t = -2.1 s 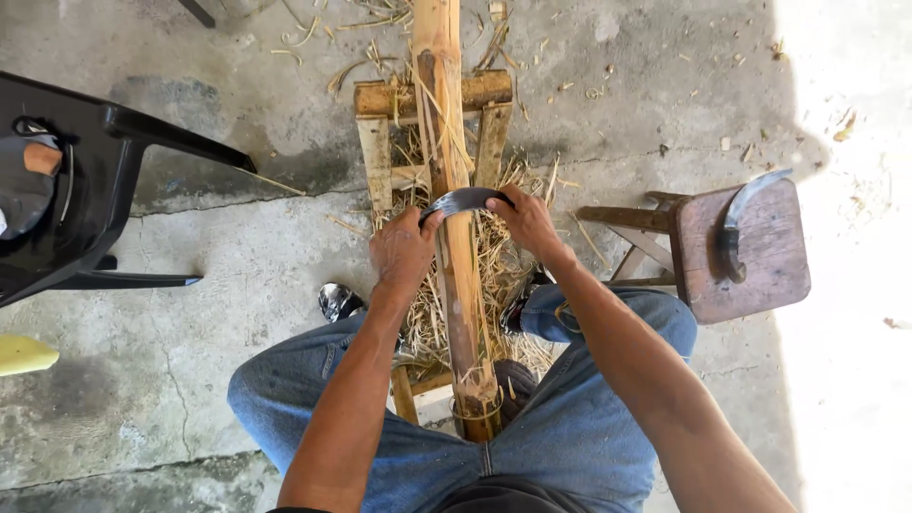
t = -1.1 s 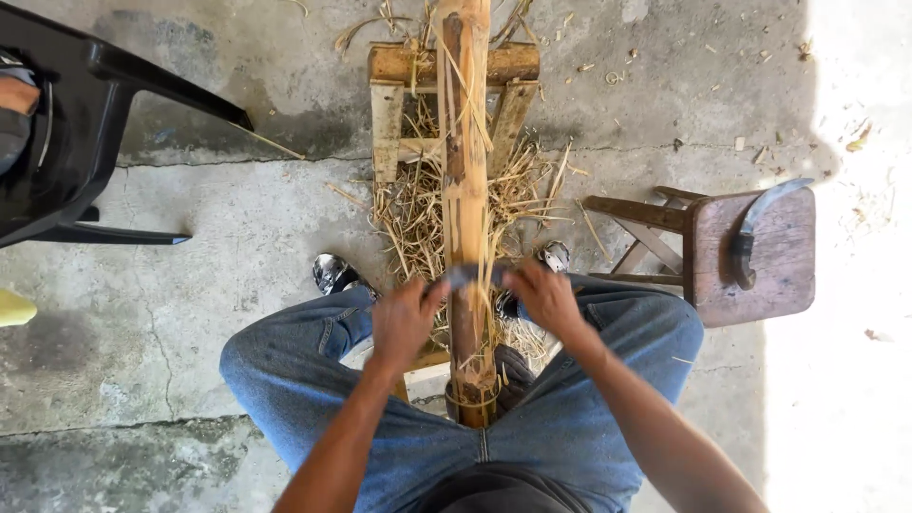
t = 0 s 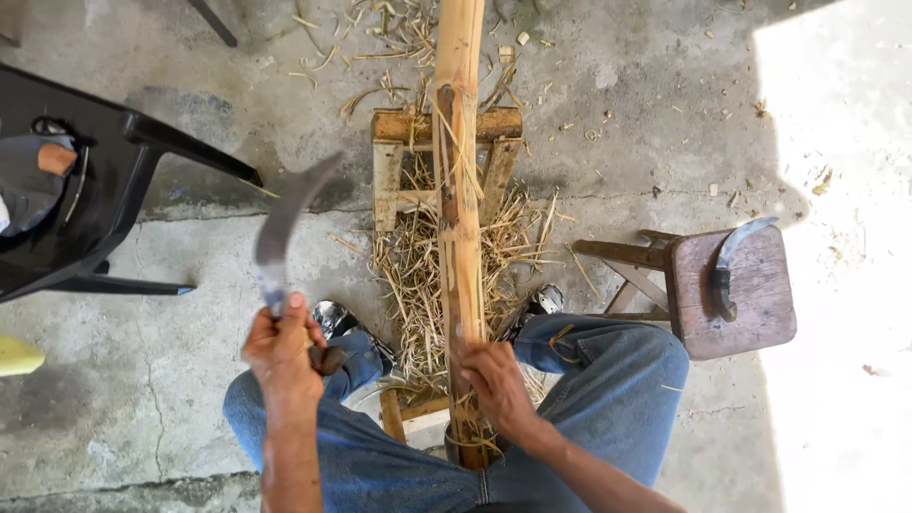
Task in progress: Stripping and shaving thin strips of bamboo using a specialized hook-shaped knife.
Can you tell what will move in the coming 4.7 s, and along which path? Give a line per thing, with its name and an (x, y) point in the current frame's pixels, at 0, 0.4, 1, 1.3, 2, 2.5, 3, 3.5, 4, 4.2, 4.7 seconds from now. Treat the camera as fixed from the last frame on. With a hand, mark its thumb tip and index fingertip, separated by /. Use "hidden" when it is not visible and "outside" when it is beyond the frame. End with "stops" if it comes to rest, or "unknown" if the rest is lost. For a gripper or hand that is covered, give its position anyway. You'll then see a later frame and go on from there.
hooked knife with tan-wrapped handle: (275, 271) (281, 230) (579, 230) (648, 239) (711, 264) (723, 268) stops
hooked knife with black handle: (724, 261) (724, 261) (721, 248) (763, 287) (792, 325) (437, 122) (444, 52) (435, 84) (438, 100) (442, 61) (446, 159)
left hand: (301, 297)/(302, 310) (307, 280)/(306, 289) (567, 253)/(574, 269) (636, 256)/(639, 270) (717, 293)/(694, 298) (415, 169)/(414, 178) (431, 61)/(420, 83) (419, 99)/(413, 123) (422, 109)/(411, 130) (425, 71)/(411, 91) (427, 160)/(417, 177)
right hand: (465, 371)/(464, 363) (472, 405)/(472, 404) (694, 282)/(724, 277) (703, 304)/(713, 303) (713, 324)/(730, 333) (519, 205)/(515, 191) (468, 44)/(481, 56) (467, 90)/(474, 100) (465, 111)/(471, 118) (474, 65)/(484, 80) (482, 164)/(488, 177)

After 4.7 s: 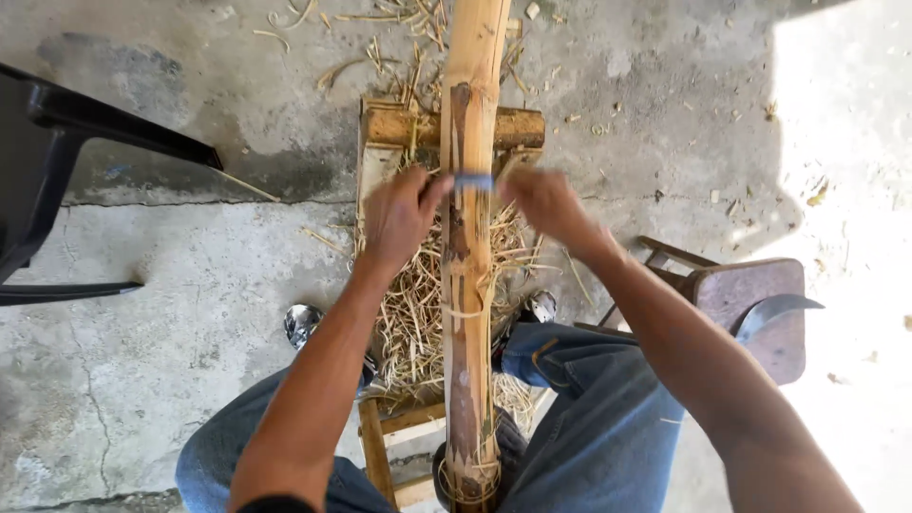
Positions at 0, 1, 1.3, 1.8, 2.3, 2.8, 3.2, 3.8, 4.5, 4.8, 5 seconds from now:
hooked knife with black handle: (470, 181) (478, 190) (480, 344) (479, 363) (406, 372) (413, 361) (417, 374) (405, 378) (271, 294) (435, 218) (453, 139)
long bamboo pole: (467, 254) (467, 254) (467, 254) (467, 254) (467, 254) (455, 237) (446, 229) (439, 241) (487, 174) (444, 242) (444, 242)
left hand: (447, 181)/(431, 196) (456, 202)/(438, 219) (464, 356)/(439, 372) (465, 378)/(444, 395) (412, 432)/(394, 427) (454, 393)/(438, 387) (469, 396)/(438, 400) (446, 400)/(427, 409) (275, 367)/(251, 333) (406, 234)/(383, 252) (435, 139)/(407, 159)
right hand: (508, 183)/(512, 196) (511, 195)/(512, 205) (513, 345)/(525, 355) (505, 356)/(511, 362) (532, 323)/(529, 309) (416, 253)/(486, 217) (427, 259)/(446, 224) (426, 271)/(426, 257) (485, 236)/(478, 226) (559, 146)/(553, 140) (489, 138)/(490, 155)

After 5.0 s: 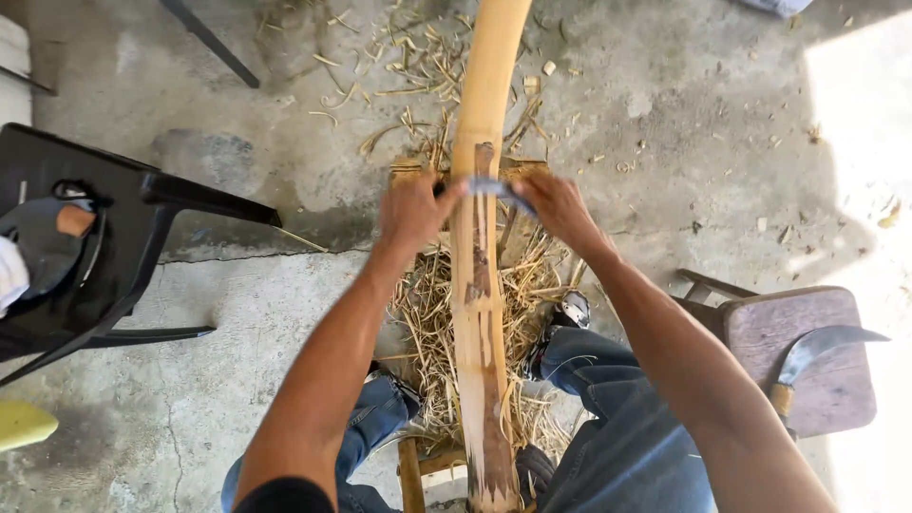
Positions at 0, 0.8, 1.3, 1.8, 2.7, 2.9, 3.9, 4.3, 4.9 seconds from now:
hooked knife with black handle: (484, 185) (484, 169) (492, 147) (495, 126) (497, 103) (493, 111) (486, 159) (480, 261) (487, 141)
left hand: (466, 186)/(442, 202) (465, 172)/(441, 186) (480, 144)/(451, 159) (483, 131)/(454, 142) (479, 104)/(453, 118) (475, 112)/(446, 125) (470, 160)/(445, 172) (462, 256)/(442, 268) (467, 145)/(447, 160)
right hand: (519, 184)/(521, 198) (521, 163)/(519, 164) (522, 148)/(526, 172) (521, 126)/(523, 147) (520, 108)/(528, 124) (511, 114)/(521, 130) (519, 156)/(523, 178) (514, 270)/(516, 284) (514, 139)/(526, 157)

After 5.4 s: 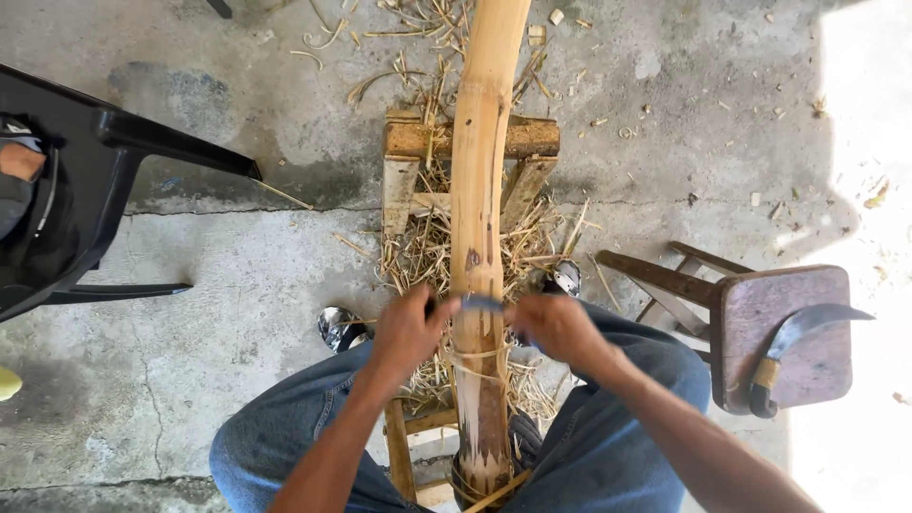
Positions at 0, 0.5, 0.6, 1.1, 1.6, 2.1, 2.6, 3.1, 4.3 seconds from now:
hooked knife with black handle: (477, 302) (483, 93) (481, 130) (484, 239) (494, 102) (493, 306) (504, 93) (511, 204) (488, 293)
left hand: (457, 302)/(435, 317) (466, 93)/(438, 104) (469, 132)/(440, 144) (470, 237)/(444, 250) (486, 97)/(452, 95) (484, 291)/(456, 300) (498, 85)/(462, 77) (509, 204)/(476, 197) (481, 286)/(452, 306)
right hand: (515, 314)/(521, 321) (524, 94)/(525, 121) (520, 132)/(525, 153) (524, 248)/(526, 265) (520, 117)/(529, 146) (538, 297)/(541, 310) (529, 118)/(529, 145) (535, 225)/(533, 246) (517, 305)/(542, 328)

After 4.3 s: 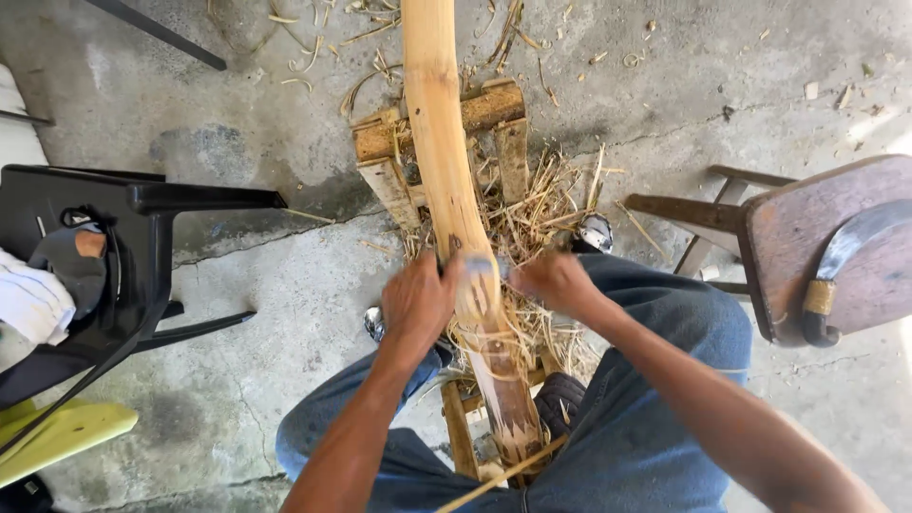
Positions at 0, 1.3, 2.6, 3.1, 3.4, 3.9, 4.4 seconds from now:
hooked knife with black handle: (477, 265) (455, 181) (482, 334) (459, 225) (478, 343) (440, 211) (485, 379)
left hand: (461, 257)/(438, 281) (434, 189)/(418, 205) (473, 361)/(450, 370) (439, 234)/(415, 245) (463, 367)/(441, 369) (418, 222)/(400, 227) (463, 396)/(443, 404)
right hand: (515, 273)/(546, 293) (492, 175)/(501, 187) (530, 328)/(524, 329) (487, 221)/(502, 227) (516, 338)/(527, 348) (470, 205)/(487, 215) (526, 381)/(527, 383)

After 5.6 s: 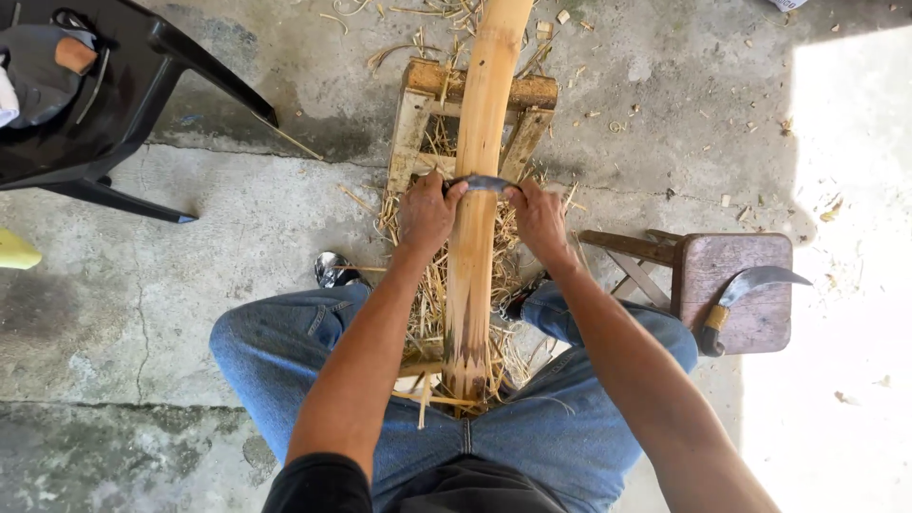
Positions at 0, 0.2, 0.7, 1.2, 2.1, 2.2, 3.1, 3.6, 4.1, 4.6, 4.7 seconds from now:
hooked knife with black handle: (480, 182) (471, 288) (483, 172) (471, 294) (484, 220) (495, 171) (501, 199) (494, 354) (499, 237) (486, 388) (495, 399)
left hand: (464, 181)/(443, 192) (456, 290)/(436, 301) (466, 181)/(445, 193) (456, 296)/(436, 309) (471, 222)/(448, 235) (483, 174)/(458, 177) (492, 201)/(464, 208) (487, 355)/(461, 362) (497, 239)/(469, 241) (487, 397)/(462, 390) (493, 399)/(468, 389)
right hand: (510, 183)/(520, 199) (503, 297)/(514, 303) (515, 181)/(520, 192) (499, 310)/(503, 311) (512, 230)/(521, 236) (521, 176)/(521, 190) (517, 204)/(520, 219) (520, 360)/(513, 364) (512, 237)/(515, 245) (511, 391)/(514, 390) (514, 398)/(510, 396)

